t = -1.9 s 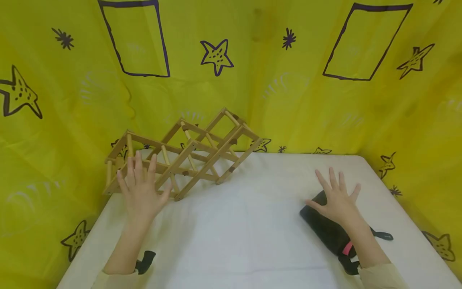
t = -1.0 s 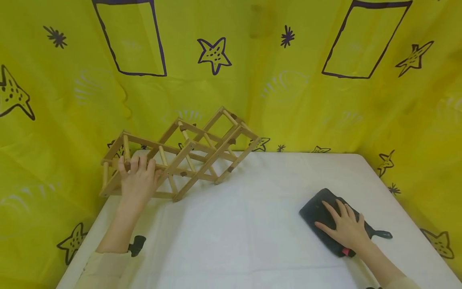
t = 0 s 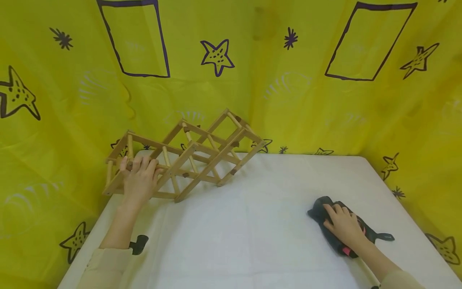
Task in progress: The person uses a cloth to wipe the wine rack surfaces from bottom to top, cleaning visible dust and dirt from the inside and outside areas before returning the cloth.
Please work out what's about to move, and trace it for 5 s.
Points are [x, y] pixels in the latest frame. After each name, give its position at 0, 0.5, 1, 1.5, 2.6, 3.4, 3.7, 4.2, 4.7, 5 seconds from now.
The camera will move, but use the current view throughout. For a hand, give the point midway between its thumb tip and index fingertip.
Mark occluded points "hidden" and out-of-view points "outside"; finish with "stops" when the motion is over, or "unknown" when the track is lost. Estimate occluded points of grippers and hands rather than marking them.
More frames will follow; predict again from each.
wooden lattice wine rack: [191, 157] [196, 157] [211, 158] [224, 160] [245, 165] stops
black cloth with pink stripe: [342, 226] [338, 222] [332, 200] [325, 187] [303, 175] [309, 172] [306, 176] [312, 174] [306, 177] [297, 182]
left hand: [162, 167] [165, 166] [180, 164] [195, 164] [216, 167] stops
right hand: [329, 215] [326, 211] [325, 194] [322, 184] [293, 174] [292, 173] [293, 178] [301, 174] [295, 177] [281, 183]

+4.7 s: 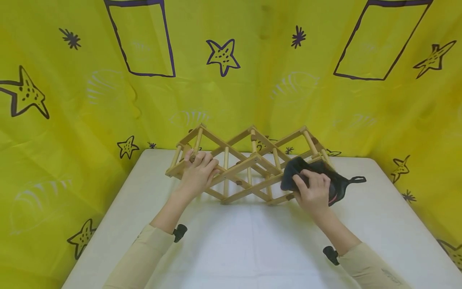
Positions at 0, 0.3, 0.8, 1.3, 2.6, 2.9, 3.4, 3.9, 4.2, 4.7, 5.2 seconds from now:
black cloth with pink stripe: [313, 180] [303, 184] [326, 178] [302, 184] [369, 162] [366, 161] [342, 156] [330, 151] [328, 150] [334, 157] [332, 153]
left hand: [221, 169] [221, 169] [221, 169] [221, 169] [216, 162] [214, 163] stops
right hand: [301, 179] [287, 185] [313, 175] [288, 184] [364, 157] [359, 154] [328, 153] [319, 151] [318, 149] [318, 149] [318, 144]

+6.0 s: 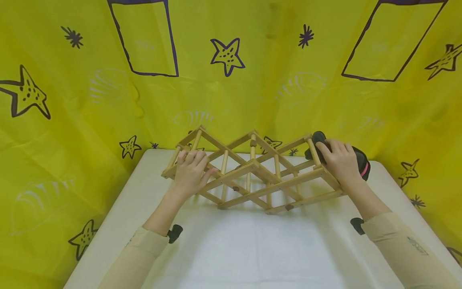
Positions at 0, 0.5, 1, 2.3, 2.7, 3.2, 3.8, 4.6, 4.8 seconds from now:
black cloth with pink stripe: [339, 157] [345, 162] [346, 164] [356, 208] [328, 218] [314, 216] [311, 215] [301, 217] [306, 216]
right hand: [324, 145] [326, 150] [326, 153] [341, 206] [310, 222] [293, 218] [289, 212] [276, 214] [280, 213]

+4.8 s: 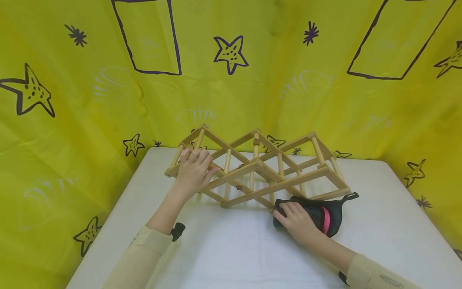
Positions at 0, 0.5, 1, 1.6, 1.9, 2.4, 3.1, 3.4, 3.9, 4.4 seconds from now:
black cloth with pink stripe: [309, 216] [306, 216] [308, 217] [309, 199] [309, 172] [297, 147] [283, 136] [276, 134] [273, 136] [278, 137]
right hand: [283, 213] [279, 215] [283, 216] [286, 199] [284, 172] [274, 150] [268, 145] [260, 149] stops

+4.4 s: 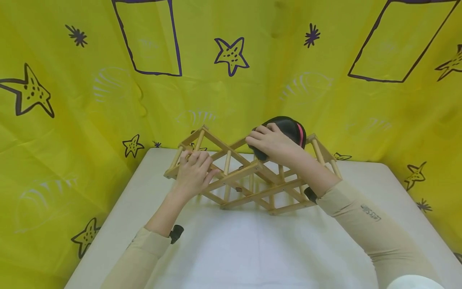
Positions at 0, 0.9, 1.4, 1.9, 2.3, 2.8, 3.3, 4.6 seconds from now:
black cloth with pink stripe: [279, 139] [280, 137] [281, 135] [281, 139] [280, 133] [282, 141] [289, 136] [276, 207]
right hand: [258, 153] [260, 150] [261, 147] [260, 148] [262, 141] [261, 151] [266, 145] [260, 212]

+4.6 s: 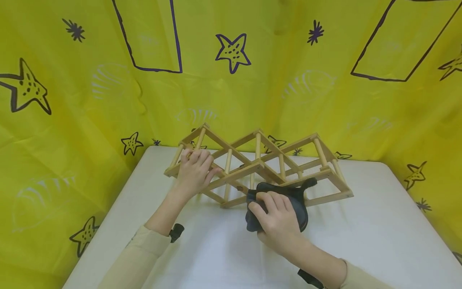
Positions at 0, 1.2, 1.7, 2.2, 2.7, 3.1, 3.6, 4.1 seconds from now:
wooden lattice wine rack: [255, 171] [268, 166] stops
black cloth with pink stripe: [278, 207] [260, 197] [260, 198] [265, 200] [262, 199] [270, 204] [268, 202] [263, 200]
left hand: [219, 166] [230, 164] stops
right hand: [262, 212] [249, 193] [247, 190] [249, 192] [244, 193] [251, 197] [251, 196] [247, 193]

